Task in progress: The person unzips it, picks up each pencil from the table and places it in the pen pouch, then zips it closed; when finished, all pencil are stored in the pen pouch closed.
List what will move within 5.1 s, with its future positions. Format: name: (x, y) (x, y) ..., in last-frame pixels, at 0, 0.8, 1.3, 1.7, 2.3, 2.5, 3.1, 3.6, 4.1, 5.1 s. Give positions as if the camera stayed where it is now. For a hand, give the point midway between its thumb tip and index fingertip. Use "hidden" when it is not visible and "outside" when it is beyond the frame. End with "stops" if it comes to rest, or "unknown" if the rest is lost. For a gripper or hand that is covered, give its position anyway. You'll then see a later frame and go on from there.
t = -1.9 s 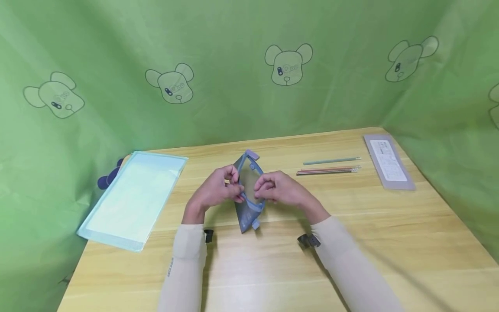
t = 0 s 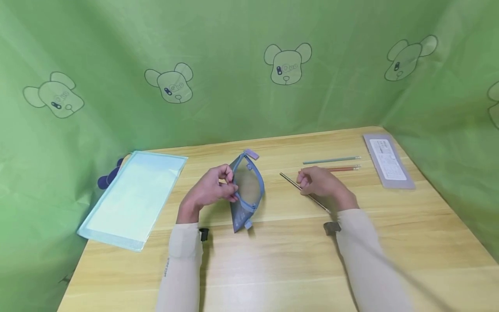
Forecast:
black pencil: (305, 192) (282, 184) (258, 199) (261, 185) (261, 189) (262, 186) hidden hidden hidden hidden
red pencil: (334, 170) (334, 170) (334, 170) (334, 170) (334, 170) (334, 170) (334, 170) (325, 171) (325, 175) (310, 191)
left hand: (245, 186) (245, 186) (256, 190) (255, 189) (255, 190) (255, 192) (251, 188) (248, 188) stops
right hand: (312, 188) (294, 182) (278, 190) (279, 191) (276, 193) (275, 190) (279, 178) (332, 169) (338, 174) (318, 189)

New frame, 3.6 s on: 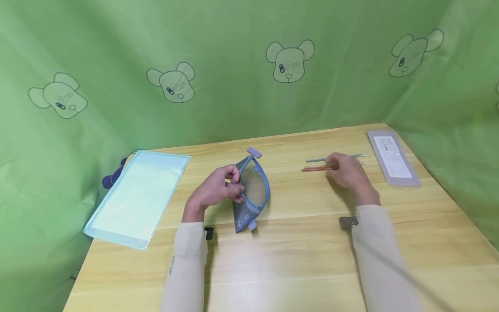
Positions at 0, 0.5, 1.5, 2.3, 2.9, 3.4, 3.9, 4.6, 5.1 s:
blue mesh pen pouch: (251, 194) (251, 194) (250, 194) (250, 194) (256, 203) (254, 197) (245, 195) stops
red pencil: (329, 169) (329, 173) (313, 189) (290, 182) (270, 193) (253, 188) (241, 188) stops
yellow pencil: (336, 167) (336, 167) (336, 167) (336, 167) (336, 167) (336, 167) (336, 167) (333, 184) (321, 188)
left hand: (251, 187) (250, 187) (249, 187) (249, 187) (262, 193) (256, 188) (247, 186) stops
right hand: (336, 167) (342, 172) (321, 187) (300, 180) (276, 185) (270, 182) (329, 167) (347, 177) (331, 181)

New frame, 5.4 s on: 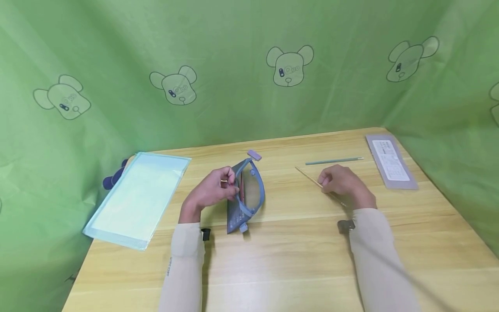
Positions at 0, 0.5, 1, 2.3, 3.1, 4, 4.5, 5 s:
blue mesh pen pouch: (246, 196) (246, 196) (252, 199) (253, 194) (252, 194) (251, 194) (252, 195) (257, 197)
yellow pencil: (321, 186) (306, 185) (272, 194) (247, 187) (248, 189) (246, 189) (249, 190) (255, 192)
teal pencil: (333, 161) (333, 161) (333, 161) (333, 161) (322, 186) (308, 185) (295, 182) (276, 195)
left hand: (247, 188) (247, 188) (255, 190) (247, 188) (247, 188) (246, 188) (247, 188) (256, 190)
right hand: (332, 187) (317, 183) (282, 191) (338, 161) (330, 179) (319, 186) (305, 178) (286, 189)

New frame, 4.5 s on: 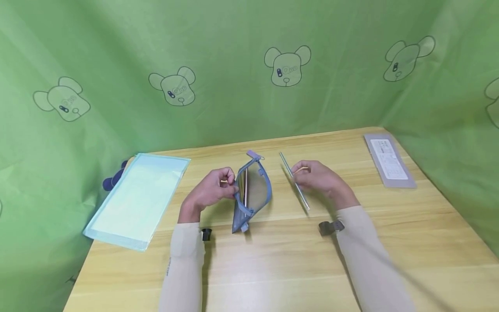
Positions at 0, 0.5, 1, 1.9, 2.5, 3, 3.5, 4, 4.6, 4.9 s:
blue mesh pen pouch: (251, 194) (256, 196) (265, 197) (245, 195) (232, 199) (226, 203) (226, 204) (226, 199) (218, 204) (226, 200)
teal pencil: (294, 181) (275, 194) (261, 184) (248, 199) hidden hidden hidden hidden hidden hidden
left hand: (246, 188) (255, 190) (263, 185) (240, 182) (265, 178) (265, 177) (267, 183) (256, 177) (259, 180) (254, 182)
right hand: (304, 177) (285, 188) (275, 184) (286, 179) (267, 182) (263, 190) (263, 189) (262, 183) (258, 187) (263, 185)

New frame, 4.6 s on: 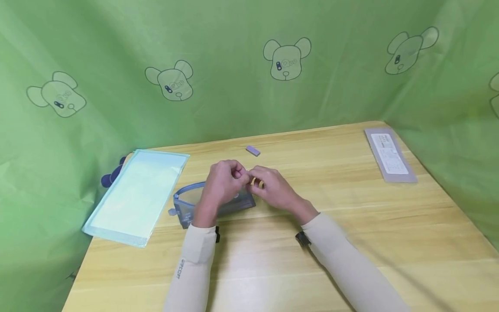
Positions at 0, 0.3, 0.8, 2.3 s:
blue mesh pen pouch: (218, 201) (225, 197) (236, 197) (253, 209)
left hand: (258, 177) (253, 178) (249, 181) (232, 179)
right hand: (257, 183) (263, 182) (275, 178) (276, 192)

